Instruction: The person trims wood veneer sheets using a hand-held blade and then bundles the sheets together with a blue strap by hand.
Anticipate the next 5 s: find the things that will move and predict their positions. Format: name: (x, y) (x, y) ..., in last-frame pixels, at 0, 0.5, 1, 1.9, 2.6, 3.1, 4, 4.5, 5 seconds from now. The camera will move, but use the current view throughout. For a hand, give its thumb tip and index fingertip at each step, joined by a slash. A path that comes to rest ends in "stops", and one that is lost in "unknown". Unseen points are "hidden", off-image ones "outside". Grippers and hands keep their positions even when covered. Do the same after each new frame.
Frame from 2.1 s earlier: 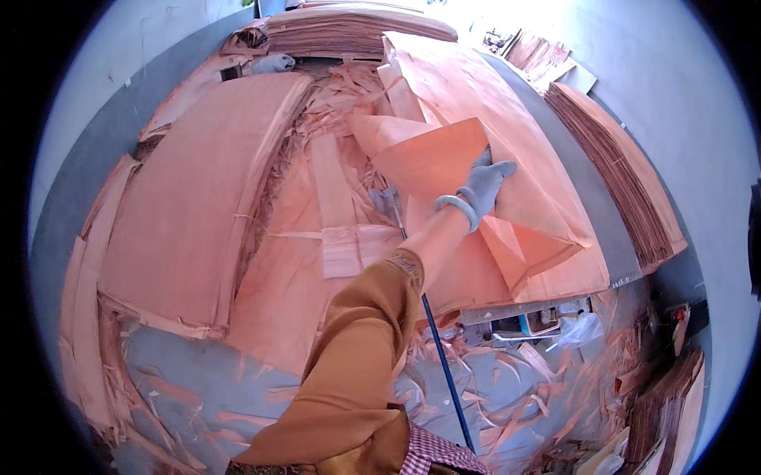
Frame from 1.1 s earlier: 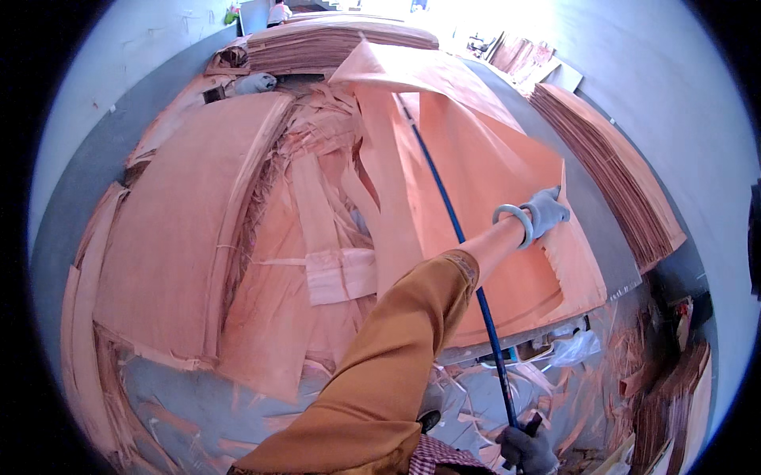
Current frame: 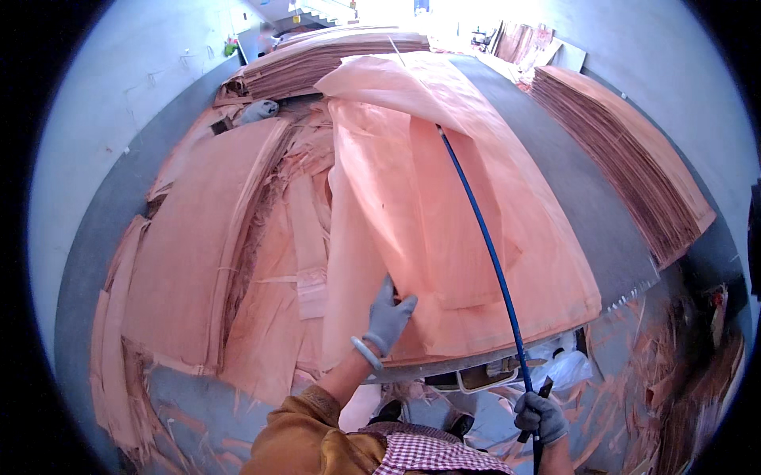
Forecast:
thin pink wood veneer sheet: (416, 178) (467, 173) (476, 165) (516, 170) (519, 165) (519, 166) (502, 164) (489, 166) (519, 176)
long blue telescopic pole: (485, 235) (536, 323) (542, 314) (550, 211) (565, 199) (555, 212) (572, 240) (604, 223) (603, 226)
small black hand blade: (542, 392) (592, 409) (587, 402) (617, 339) (636, 328) (634, 342) hidden hidden hidden
left hand: (413, 298)/(401, 270) (519, 224)/(503, 198) (546, 232)/(538, 219) (485, 285)/(477, 261) (483, 286)/(475, 264) (476, 290)/(466, 265) (507, 281)/(489, 263) (471, 270)/(462, 268) (455, 269)/(453, 265)
right hand: (532, 396)/(519, 410) (579, 414)/(575, 423) (576, 405)/(571, 416) (609, 344)/(605, 355) (628, 330)/(624, 341) (627, 348)/(622, 359) (651, 395)/(654, 395) (680, 398)/(682, 395) (664, 397)/(665, 396)

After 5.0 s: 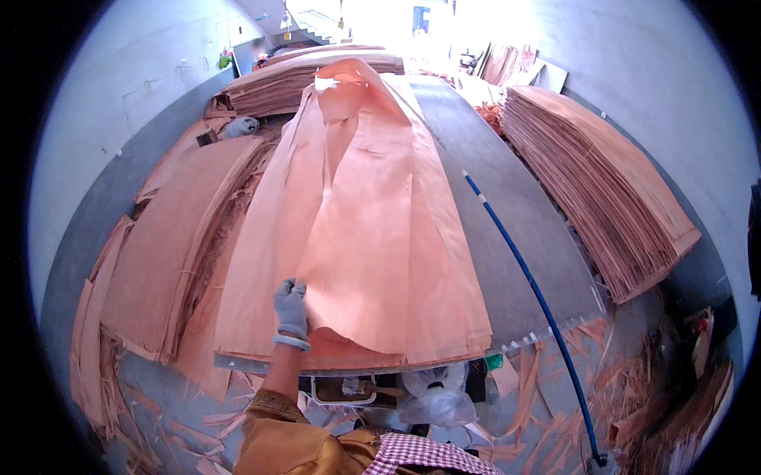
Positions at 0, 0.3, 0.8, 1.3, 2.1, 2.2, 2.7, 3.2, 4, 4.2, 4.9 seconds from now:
thin pink wood veneer sheet: (360, 196) (358, 197) (342, 223) (320, 204) (320, 204) (320, 204) (310, 203) (322, 212) (398, 223) (419, 233) (444, 212)
long blue telescopic pole: (514, 249) (499, 242) (452, 250) (398, 276) (344, 296) (342, 315) (372, 390) (393, 388) (520, 402) (524, 425) (525, 383)
small black hand blade: hidden (555, 432) (493, 350) (485, 338) (410, 323) (375, 318) (301, 336) (388, 320) (518, 351) (528, 378) (531, 330)
left hand: (301, 284)/(301, 280) (286, 288)/(285, 284) (254, 308)/(250, 303) (372, 412)/(373, 404) (353, 382)/(355, 388) (347, 382)/(348, 387) (359, 362)/(379, 386) (367, 384)/(389, 393) (387, 405)/(374, 384) (395, 423)/(385, 399) (403, 368)/(404, 357)
right hand: (589, 457)/(593, 455) (542, 431)/(545, 436) (475, 355)/(475, 352) (470, 342)/(477, 339) (388, 328)/(392, 302) (353, 327)/(356, 299) (303, 344)/(292, 333) (368, 328)/(366, 323) (501, 360)/(501, 350) (511, 383)/(512, 371) (515, 333)/(517, 319)

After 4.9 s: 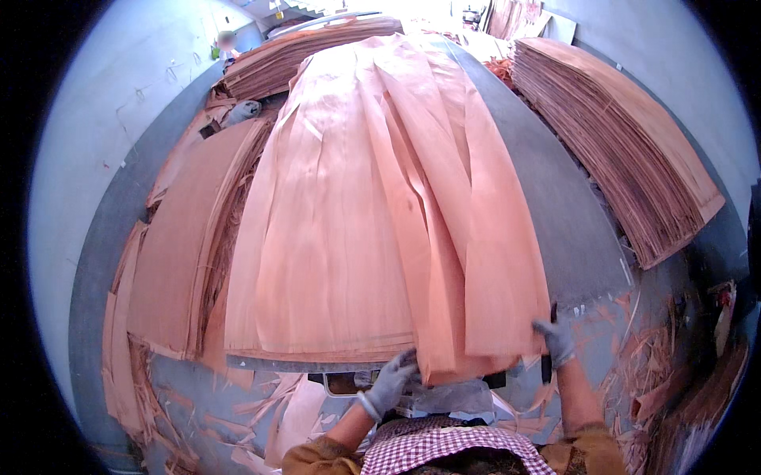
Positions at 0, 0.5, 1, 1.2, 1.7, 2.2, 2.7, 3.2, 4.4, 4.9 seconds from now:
thin pink wood veneer sheet: (449, 184) (481, 189) (503, 185) (505, 178) (452, 168) (444, 168) (448, 163) (474, 161) (353, 169) (379, 191)
long blue telescopic pole: (547, 368) (557, 310) (557, 224) (550, 209) (525, 198) (489, 215) (487, 215) (487, 332) (371, 204) (436, 209)
small black hand blade: (554, 315) (568, 271) (581, 368) (576, 355) (556, 360) (526, 395) (526, 408) (499, 414) (443, 357) (493, 377)
left hand: (413, 361)/(415, 347) (419, 304)/(413, 285) (504, 302)/(501, 270) (501, 284)/(504, 258) (346, 216)/(343, 194) (343, 228)/(338, 222) (395, 199)/(394, 184) (514, 285)/(517, 281) (246, 298)/(254, 292) (274, 316)/(277, 310)
right hand: (535, 318)/(539, 301) (554, 279)/(551, 280) (575, 369)/(571, 360) (564, 358)/(563, 354) (542, 358)/(539, 364) (508, 394)/(505, 391) (511, 406)/(504, 413) (479, 419)/(479, 422) (422, 367)/(423, 375) (471, 385)/(474, 388)

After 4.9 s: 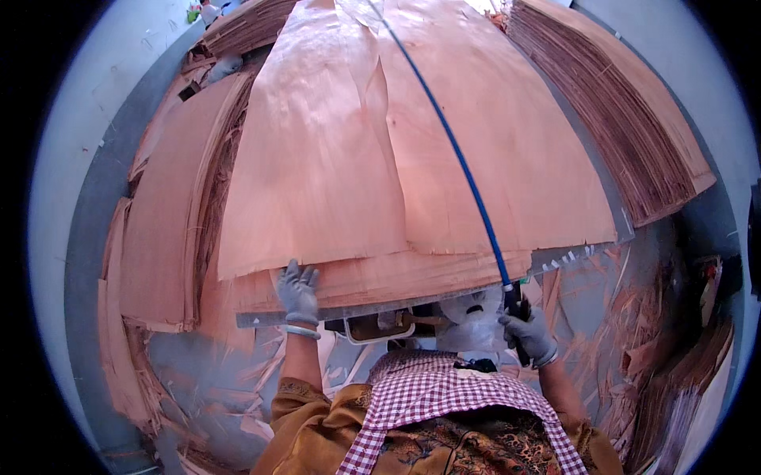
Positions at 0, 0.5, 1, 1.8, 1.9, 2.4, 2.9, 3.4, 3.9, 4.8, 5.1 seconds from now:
thin pink wood veneer sheet: (398, 125) (412, 123) (415, 122) (461, 102) (459, 103) (428, 103) (437, 113) (440, 118) (442, 122) (455, 189) (501, 191)
long blue telescopic pole: (455, 145) (509, 149) (516, 136) (518, 129) (517, 129) (501, 121) (506, 123) (510, 121) (510, 123) (535, 163) (543, 179)
small black hand blade: (524, 309) (556, 286) (568, 287) (571, 251) (570, 250) (553, 253) (570, 260) (575, 249) (574, 241) (579, 237) (585, 241)
left hand: (287, 264)/(289, 257) (302, 227)/(298, 234) (331, 278)/(329, 283) (427, 222)/(433, 205) (427, 222)/(432, 205) (424, 268)/(430, 252) (447, 304)/(450, 288) (457, 295)/(459, 282) (461, 288)/(463, 275) (446, 294)/(446, 291) (442, 292)/(442, 289)
right hand: (504, 318)/(506, 321) (539, 294)/(540, 292) (554, 294)/(551, 294) (565, 262)/(563, 239) (564, 259)/(562, 238) (546, 259)/(550, 253) (566, 261)/(568, 253) (568, 252)/(571, 241) (570, 244)/(572, 236) (572, 243)/(571, 231) (577, 244)/(577, 233)

